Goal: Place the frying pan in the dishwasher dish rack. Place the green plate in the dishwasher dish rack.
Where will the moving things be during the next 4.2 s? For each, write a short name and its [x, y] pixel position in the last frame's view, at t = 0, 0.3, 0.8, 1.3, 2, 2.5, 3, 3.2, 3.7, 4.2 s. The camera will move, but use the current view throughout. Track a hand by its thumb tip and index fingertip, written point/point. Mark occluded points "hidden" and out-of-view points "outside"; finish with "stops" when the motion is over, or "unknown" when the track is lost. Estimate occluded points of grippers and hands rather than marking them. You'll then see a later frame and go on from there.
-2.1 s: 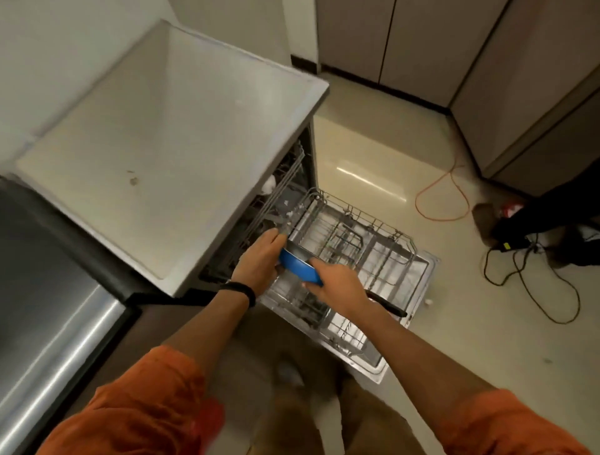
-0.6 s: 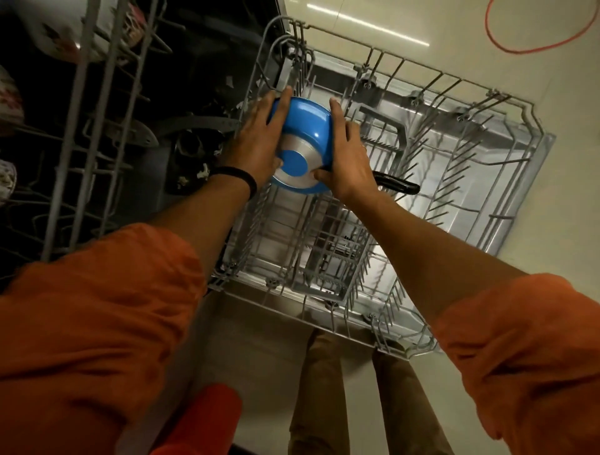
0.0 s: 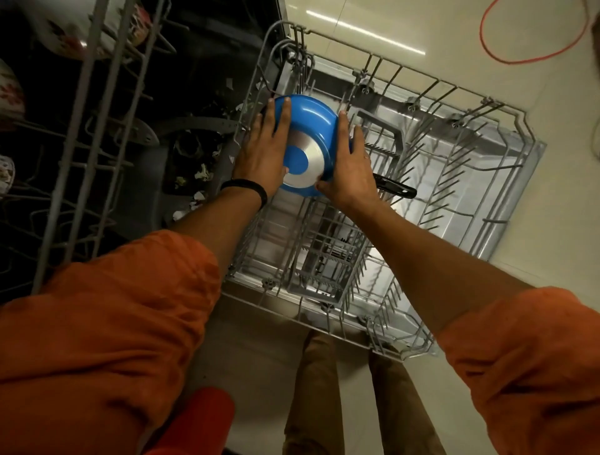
left hand: [283, 169]/[283, 102] [309, 181]/[304, 111] unknown
right hand: [317, 185]/[344, 112] [327, 193]/[354, 118] unknown

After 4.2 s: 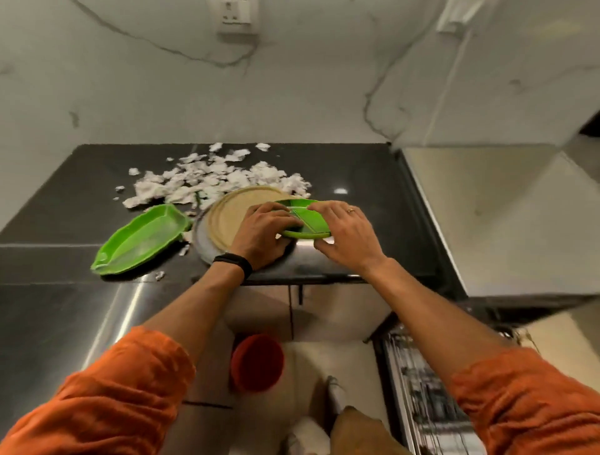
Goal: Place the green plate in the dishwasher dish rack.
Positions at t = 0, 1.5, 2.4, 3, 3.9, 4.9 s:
round green plate: [302, 219] [492, 365] [475, 359] [479, 363] [487, 364] [487, 364]
left hand: [291, 236]/[300, 226] [480, 353]/[488, 358] [469, 348]/[475, 352] [468, 353]/[485, 347] [581, 365]/[580, 352] [188, 252]/[182, 239]
right hand: [319, 241]/[314, 211] [495, 376]/[497, 374] [476, 367]/[479, 363] [480, 371]/[489, 366] [595, 389]/[599, 378] [216, 255]/[213, 240]

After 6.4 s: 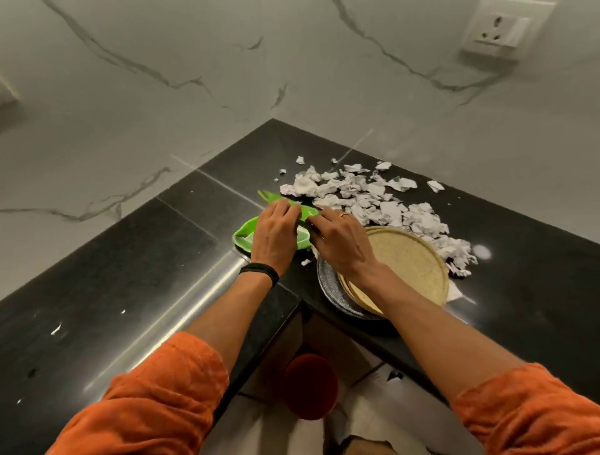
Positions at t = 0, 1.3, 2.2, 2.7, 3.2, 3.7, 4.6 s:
green leaf-shaped plate: [294, 209] outside outside outside outside outside outside
left hand: [288, 224]/[295, 221] outside outside outside outside outside outside
right hand: [315, 231]/[313, 225] outside outside outside outside outside outside

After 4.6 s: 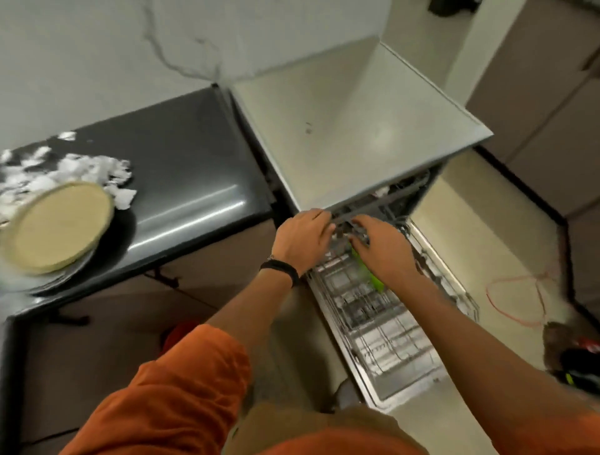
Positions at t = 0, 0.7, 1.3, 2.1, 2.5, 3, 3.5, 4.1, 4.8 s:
green leaf-shaped plate: hidden outside outside outside outside [113, 209] [350, 238] [370, 261] [360, 266]
left hand: [332, 222]/[329, 216] outside outside outside outside [119, 224]/[124, 218] [332, 238]/[347, 233] [352, 258]/[360, 260] [350, 259]/[353, 261]
right hand: [351, 235]/[353, 222] [10, 270]/[2, 250] outside outside outside [143, 229]/[136, 207] [347, 247]/[355, 231] [373, 279]/[376, 268] [366, 277]/[366, 268]

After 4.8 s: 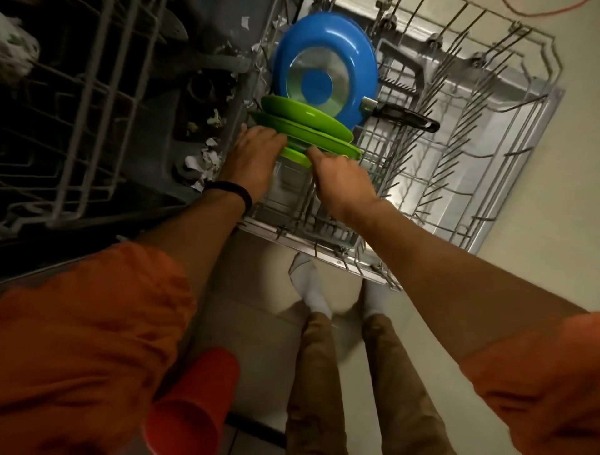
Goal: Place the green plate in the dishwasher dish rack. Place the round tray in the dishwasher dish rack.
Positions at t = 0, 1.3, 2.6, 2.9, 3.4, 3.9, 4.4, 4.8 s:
round beige tray: outside outside outside outside outside hidden hidden [332, 261]
left hand: [267, 158]/[277, 154] [297, 193]/[305, 140] unknown
right hand: [325, 170]/[310, 150] [366, 164]/[349, 128] unknown

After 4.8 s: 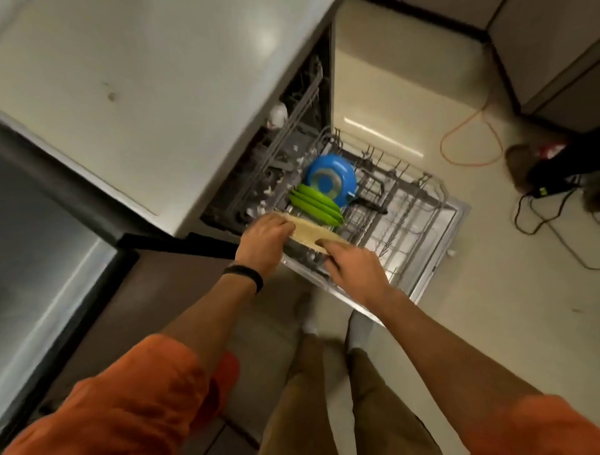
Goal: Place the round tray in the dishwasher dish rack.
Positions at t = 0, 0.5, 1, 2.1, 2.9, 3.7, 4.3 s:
round beige tray: [309, 234] [305, 222] [300, 217] [309, 255] stops
round beige tray: outside outside outside outside outside outside [96, 257]
left hand: [278, 243]/[287, 235] [286, 218]/[292, 216] [287, 215]/[291, 214] [291, 230]/[291, 221] outside outside outside
right hand: [329, 265]/[321, 248] [316, 236]/[312, 222] [311, 226]/[306, 219] [316, 243]/[311, 218] outside outside outside

